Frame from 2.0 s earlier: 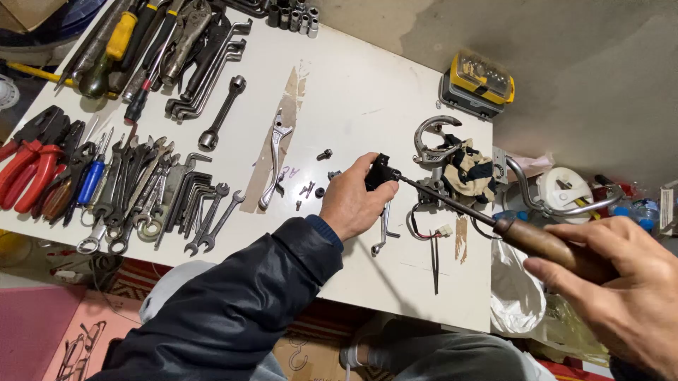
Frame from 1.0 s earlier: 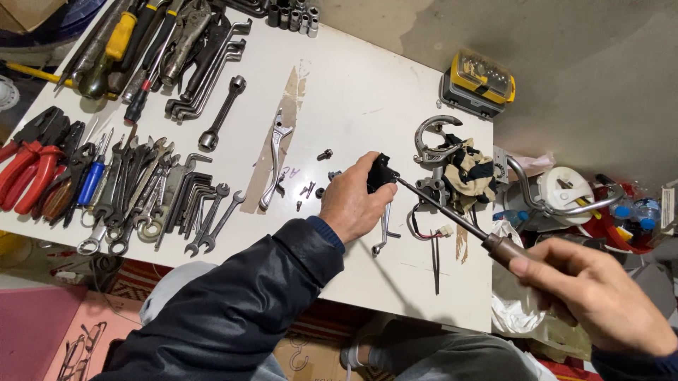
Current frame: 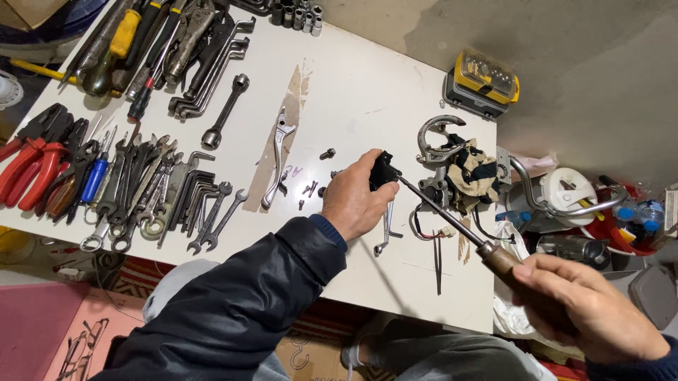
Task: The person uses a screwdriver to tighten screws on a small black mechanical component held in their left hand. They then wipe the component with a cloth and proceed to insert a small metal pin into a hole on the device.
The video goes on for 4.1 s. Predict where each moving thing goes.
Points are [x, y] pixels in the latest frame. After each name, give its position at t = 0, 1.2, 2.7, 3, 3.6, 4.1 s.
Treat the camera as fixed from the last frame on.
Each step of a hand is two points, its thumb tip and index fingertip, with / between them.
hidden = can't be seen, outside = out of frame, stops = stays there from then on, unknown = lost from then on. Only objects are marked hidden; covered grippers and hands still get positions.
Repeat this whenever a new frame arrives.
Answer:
wooden-handled screwdriver: [486, 251] [470, 247] [369, 221] [369, 221] [377, 222] [380, 222]
small black mechanical component: [382, 170] [376, 161] [288, 144] [289, 141] [300, 143] [307, 141]
left hand: [394, 185]/[382, 155] [388, 175]/[378, 144] [295, 156]/[292, 122] [297, 155]/[291, 120] [304, 156]/[301, 128] [312, 155]/[308, 127]
right hand: [516, 269]/[520, 290] [482, 283]/[487, 266] [375, 252]/[389, 231] [390, 232]/[378, 254] [386, 240]/[379, 242] [391, 239]/[380, 241]

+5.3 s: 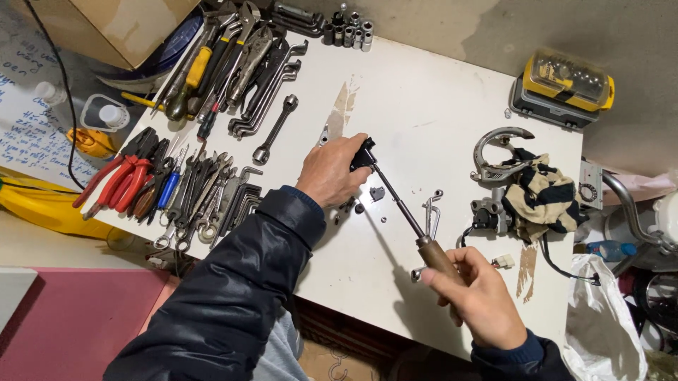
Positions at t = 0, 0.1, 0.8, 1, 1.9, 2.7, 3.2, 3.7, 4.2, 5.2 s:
right hand: [425, 275]/[438, 268] [439, 262]/[438, 281] [433, 262]/[440, 272] [423, 271]/[443, 262] [423, 271]/[441, 265] [428, 262]/[428, 241] [423, 264]/[431, 244] [430, 262]/[431, 239] [428, 264]/[429, 239] [425, 266]/[431, 240]

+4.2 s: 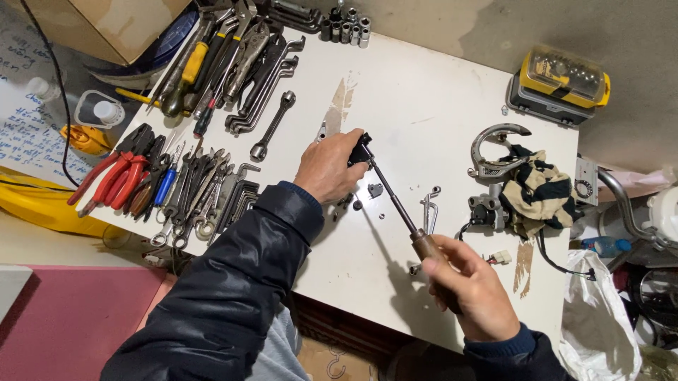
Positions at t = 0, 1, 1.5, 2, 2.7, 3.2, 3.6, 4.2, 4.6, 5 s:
wooden-handled screwdriver: [418, 235] [417, 236] [417, 235] [416, 236] [419, 238] [427, 235] [426, 237] [435, 240] [432, 235] [429, 233]
small black mechanical component: [360, 150] [359, 150] [360, 150] [359, 150] [361, 151] [365, 148] [365, 147] [374, 148] [357, 139] [340, 136]
left hand: [359, 163]/[354, 154] [362, 162]/[356, 152] [361, 162]/[353, 155] [360, 164]/[353, 155] [362, 163]/[355, 156] [370, 160]/[365, 141] [370, 160]/[366, 139] [376, 159]/[376, 132] [367, 156]/[364, 121] [339, 104]/[346, 113]
right hand: [425, 263]/[426, 238] [422, 265]/[427, 239] [423, 269]/[428, 245] [420, 270]/[431, 253] [430, 262]/[427, 249] [452, 250]/[428, 248] [434, 261]/[438, 251] [453, 253]/[440, 266] [450, 248]/[441, 260] [448, 253]/[434, 251]

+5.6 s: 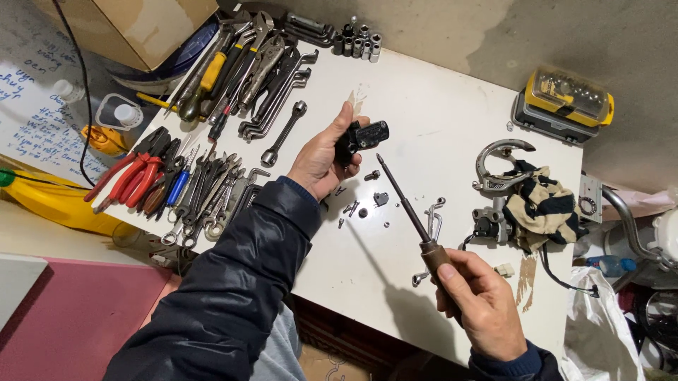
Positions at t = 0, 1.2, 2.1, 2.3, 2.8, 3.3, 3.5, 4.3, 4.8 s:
small black mechanical component: [360, 139] [371, 147] stops
left hand: [347, 104]/[369, 121] [378, 136]/[379, 126] [373, 133]/[373, 128] stops
right hand: [443, 271]/[436, 257] [455, 263]/[447, 261] [441, 265]/[431, 286] [424, 280]/[430, 268] [423, 281]/[430, 274] [426, 280]/[437, 275] [441, 260]/[420, 284] [422, 279]/[436, 276] [426, 274]/[436, 284]

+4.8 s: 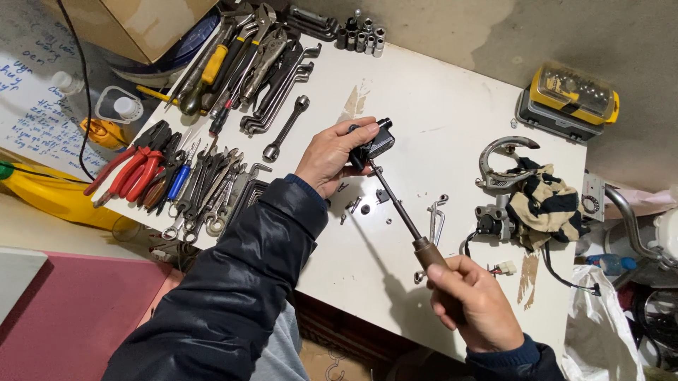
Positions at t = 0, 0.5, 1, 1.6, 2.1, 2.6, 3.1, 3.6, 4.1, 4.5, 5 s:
right hand: [429, 271]/[439, 281] [428, 271]/[440, 276] [434, 268]/[439, 282] [438, 261]/[418, 281] [437, 258]/[419, 280] [433, 264]/[427, 281] [428, 268]/[422, 270] [421, 276]/[427, 271] [420, 278]/[419, 264] [435, 266]/[423, 282] [434, 267]/[428, 281]

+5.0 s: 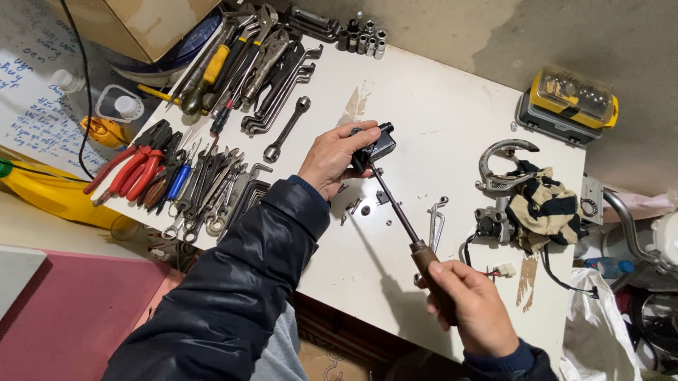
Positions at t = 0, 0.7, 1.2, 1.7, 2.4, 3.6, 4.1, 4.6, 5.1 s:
wooden-handled screwdriver: [418, 247] [422, 247] [423, 249] [427, 250] [427, 258] [422, 255] [422, 257] stops
small black mechanical component: [373, 147] [377, 145] [379, 146] [382, 144] [390, 149] [379, 142] stops
left hand: [378, 131]/[380, 127] [380, 131]/[383, 123] [383, 133]/[385, 124] [385, 132]/[388, 122] [391, 136]/[395, 126] [387, 123]/[389, 121] [389, 125]/[391, 122] [386, 126]/[387, 121] [381, 122]/[384, 116]
right hand: [433, 268]/[428, 282] [434, 268]/[438, 278] [436, 272]/[429, 255] [447, 259]/[434, 278] [439, 275]/[430, 277] [430, 283]/[430, 264] [433, 279]/[422, 264] [439, 274]/[420, 274] [448, 271]/[416, 276]

